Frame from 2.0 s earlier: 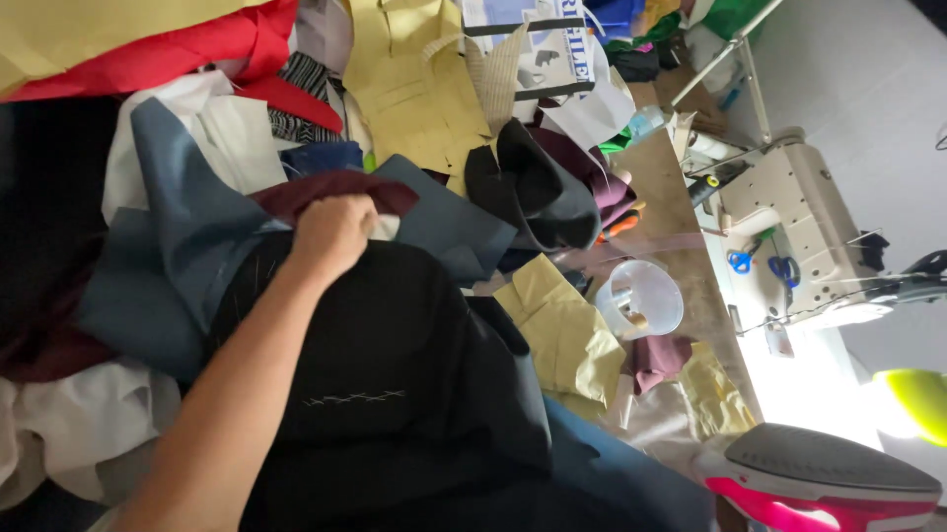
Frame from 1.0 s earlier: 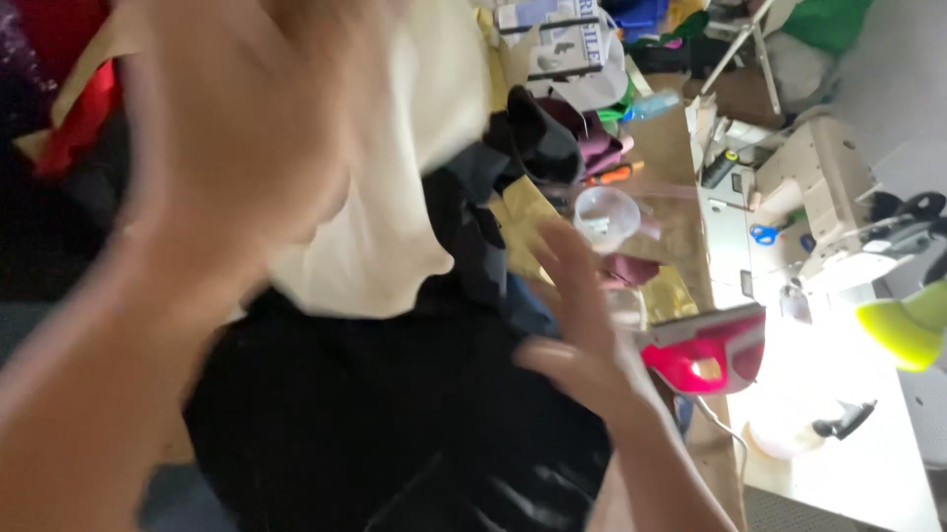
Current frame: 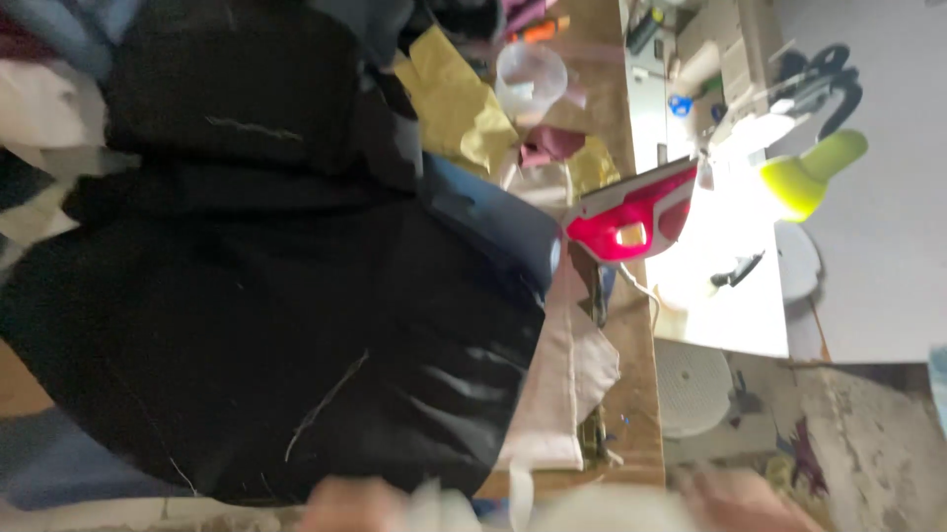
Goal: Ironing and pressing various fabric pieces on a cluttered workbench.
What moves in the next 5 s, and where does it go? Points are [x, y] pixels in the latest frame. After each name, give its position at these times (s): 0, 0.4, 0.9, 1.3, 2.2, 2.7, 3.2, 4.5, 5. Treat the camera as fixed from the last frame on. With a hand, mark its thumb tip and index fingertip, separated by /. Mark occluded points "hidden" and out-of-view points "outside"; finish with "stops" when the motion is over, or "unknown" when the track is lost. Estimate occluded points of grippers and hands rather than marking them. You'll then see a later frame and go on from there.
white pressing cloth: [570, 516] [482, 355] [483, 342] [464, 346] [401, 311] [401, 311] [435, 316] [440, 344] [444, 352]
pink and white iron: [636, 214] [636, 214] [640, 222] [577, 352] [503, 373] [470, 354] [463, 353] [490, 329] [453, 363]
right hand: outside/[651, 463] [531, 325]/[547, 289] [630, 246]/[640, 247] [599, 359]/[593, 355] [483, 357]/[473, 330] [452, 341]/[451, 314] [436, 325]/[442, 302] [480, 315]/[485, 291] [444, 344]/[445, 319]

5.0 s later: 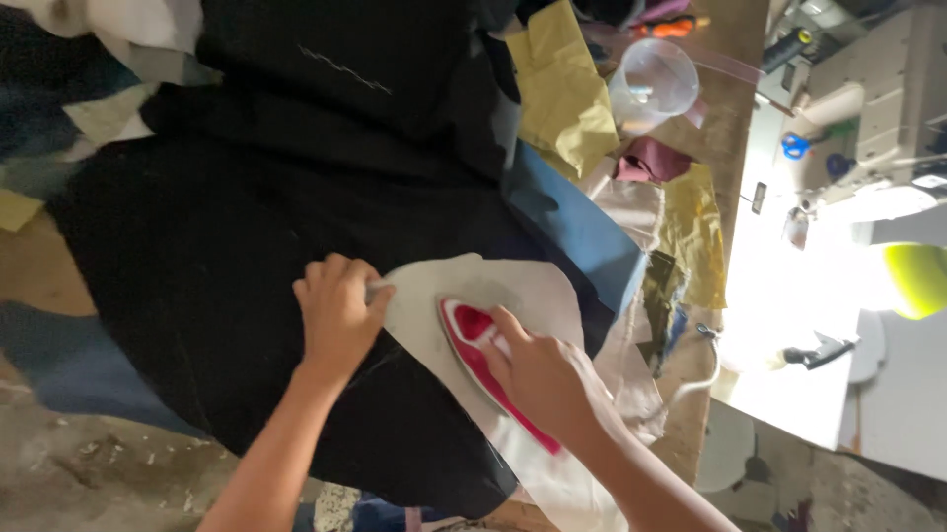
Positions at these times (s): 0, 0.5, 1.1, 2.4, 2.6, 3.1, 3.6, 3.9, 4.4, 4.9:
white pressing cloth: [481, 347] [488, 335] [437, 306] stops
pink and white iron: [496, 369] [477, 354] [428, 297] [429, 302] [436, 307] [447, 318] [454, 323] [446, 317] [430, 305] [432, 300]
left hand: [391, 292]/[374, 281] [394, 295]/[389, 303] [294, 176]/[276, 188] [320, 195]/[314, 167] [320, 191]/[317, 166] [311, 182]/[278, 162] [303, 180]/[274, 181] [305, 190]/[272, 195] [301, 184]/[275, 175] [314, 184]/[290, 160]
right hand: [488, 345]/[493, 316] [467, 331]/[476, 294] [412, 271]/[427, 252] [415, 278]/[427, 254] [423, 282]/[434, 259] [434, 295]/[445, 267] [441, 300]/[449, 270] [432, 293]/[442, 265] [413, 276]/[422, 256] [416, 274]/[435, 248]

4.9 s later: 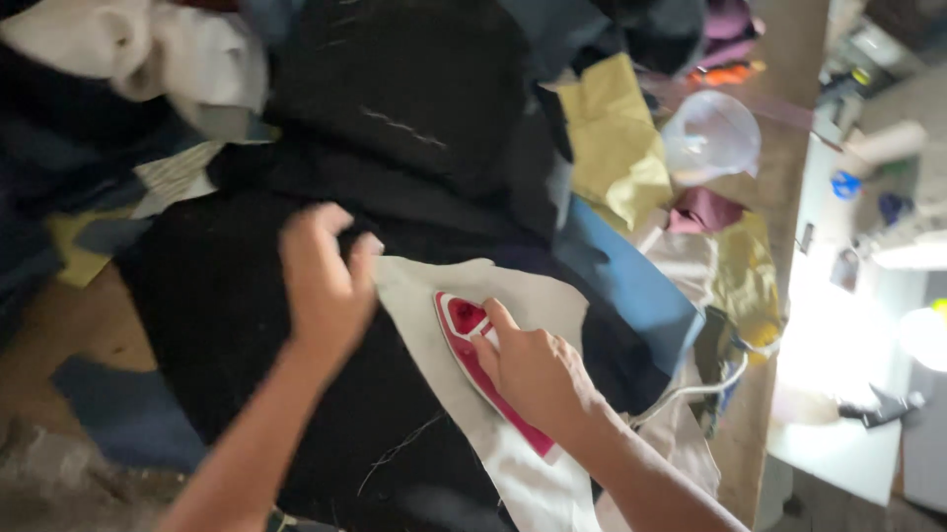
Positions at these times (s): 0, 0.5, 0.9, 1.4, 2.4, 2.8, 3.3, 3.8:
white pressing cloth: [496, 362] [496, 362] [496, 362] [496, 362] [594, 429] [653, 469] [748, 49] outside
pink and white iron: [491, 366] [549, 465] [541, 444] [578, 489] [785, 197] [765, 227] stops
black jacket with blue lining: [377, 236] [377, 236] [377, 236] [377, 236] [377, 236] [377, 236] [377, 236] [386, 215]
left hand: [377, 250]/[354, 227] [483, 352]/[475, 295] [466, 361]/[452, 306] [514, 458]/[492, 392] unknown
right hand: [477, 342]/[494, 311] [543, 444]/[559, 408] [535, 415]/[547, 383] [575, 455]/[587, 411] [782, 225]/[807, 214] [821, 429]/[804, 388] outside [554, 107]/[579, 49]

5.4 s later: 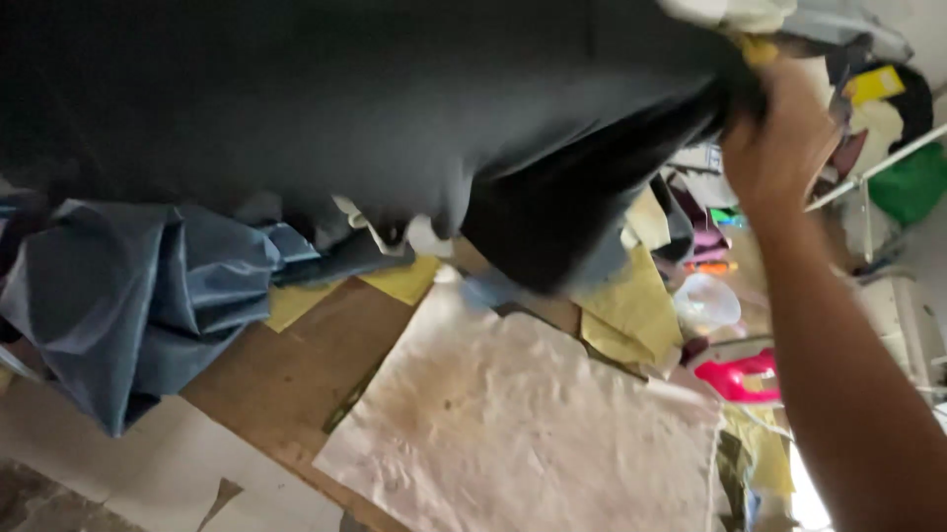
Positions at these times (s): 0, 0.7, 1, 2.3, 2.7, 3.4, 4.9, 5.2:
black jacket with blue lining: [429, 126] [473, 396] [475, 409] [437, 416] [447, 400] [468, 395] [457, 387] [453, 384]
right hand: [745, 131]/[748, 100] outside/[633, 510] outside [664, 501]/[668, 497] outside outside outside outside

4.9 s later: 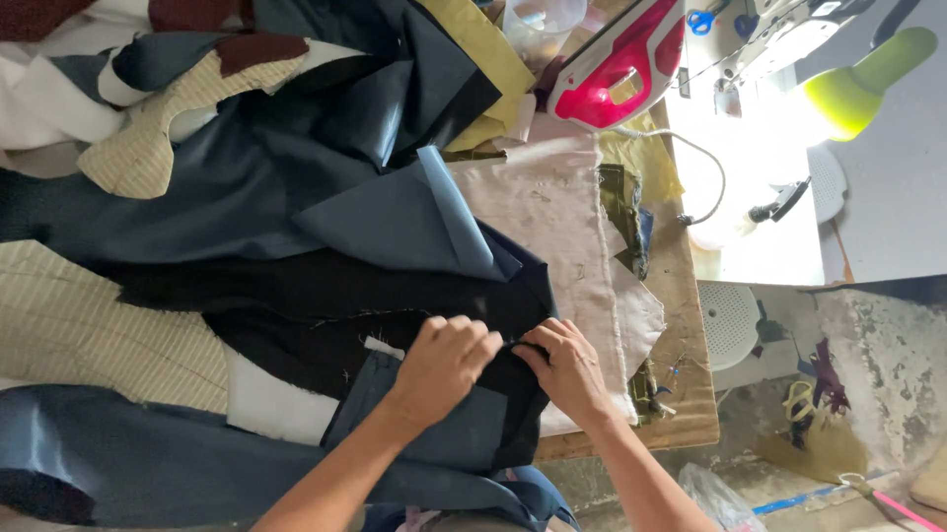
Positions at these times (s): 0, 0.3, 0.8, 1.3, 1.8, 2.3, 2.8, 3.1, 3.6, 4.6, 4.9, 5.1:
black jacket with blue lining: [289, 296] [284, 293] [286, 294] [283, 297] [284, 296] [304, 290] [312, 309] stops
spray bottle with black nozzle: [743, 219] [743, 219] [743, 219] [743, 219] [743, 219] [743, 219] [743, 219] [743, 219] [743, 219] [668, 367] [657, 368] [634, 355]
left hand: [488, 344]/[494, 338] [496, 365]/[500, 355] [488, 366]/[496, 346] [506, 385]/[498, 341] [508, 389]/[499, 334] [521, 403]/[528, 350] [530, 407]/[540, 349] [551, 400]/[543, 337] [584, 398]/[547, 346] [589, 386]/[554, 341] [564, 379]/[547, 350] [555, 379]/[551, 360]
right hand: [518, 348]/[522, 342] [514, 354]/[527, 347] [512, 339]/[515, 333] [518, 289]/[547, 265] [529, 367]/[571, 347] [572, 386]/[578, 410] [534, 379]/[553, 347] [545, 385]/[559, 347] [822, 229]/[770, 216] [641, 378]/[652, 377] [625, 374]/[627, 374] [599, 360]/[613, 360]

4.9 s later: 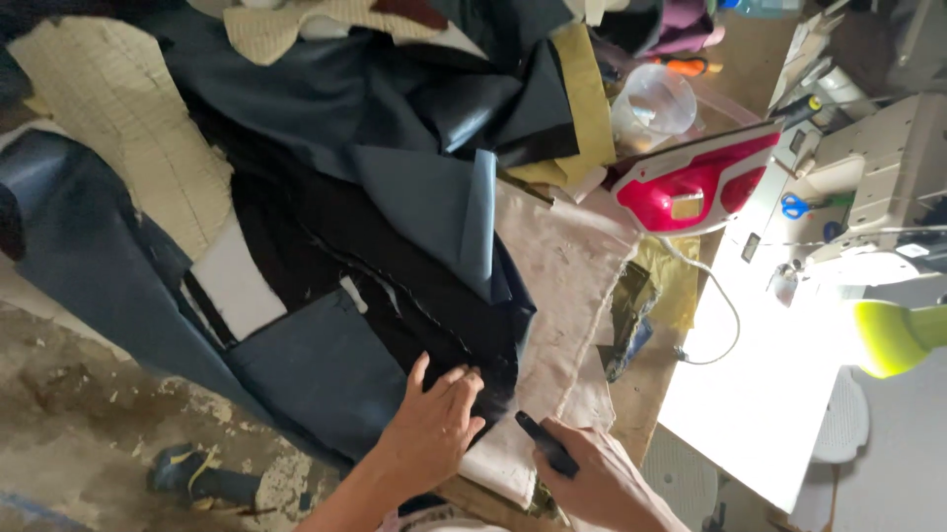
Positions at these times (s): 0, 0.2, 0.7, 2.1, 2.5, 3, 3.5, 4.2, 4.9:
pink and white iron: [695, 183] [695, 183] [695, 183] [695, 183] [698, 175] [581, 422] [512, 408] [499, 386] [479, 360]
black jacket with blue lining: [311, 236] [311, 236] [311, 236] [311, 236] [311, 236] [311, 236] [311, 236] [311, 236] [304, 207]
spray bottle with black nozzle: [570, 461] [555, 434] [486, 368] [743, 388] stops
left hand: [482, 420]/[483, 384] [474, 414]/[481, 396] [477, 424]/[492, 381] [476, 415]/[476, 360] [488, 430]/[489, 373] [479, 419]/[482, 368] [428, 311]/[436, 307] [409, 301]/[404, 288] [373, 276]/[371, 270]
right hand: [537, 448]/[539, 450] [521, 418]/[533, 426] [457, 358]/[476, 360] [744, 376]/[797, 389] [692, 203]/[712, 199] [607, 398]/[585, 362] [496, 417]/[509, 372] [480, 388]/[491, 349] [462, 363]/[469, 332]

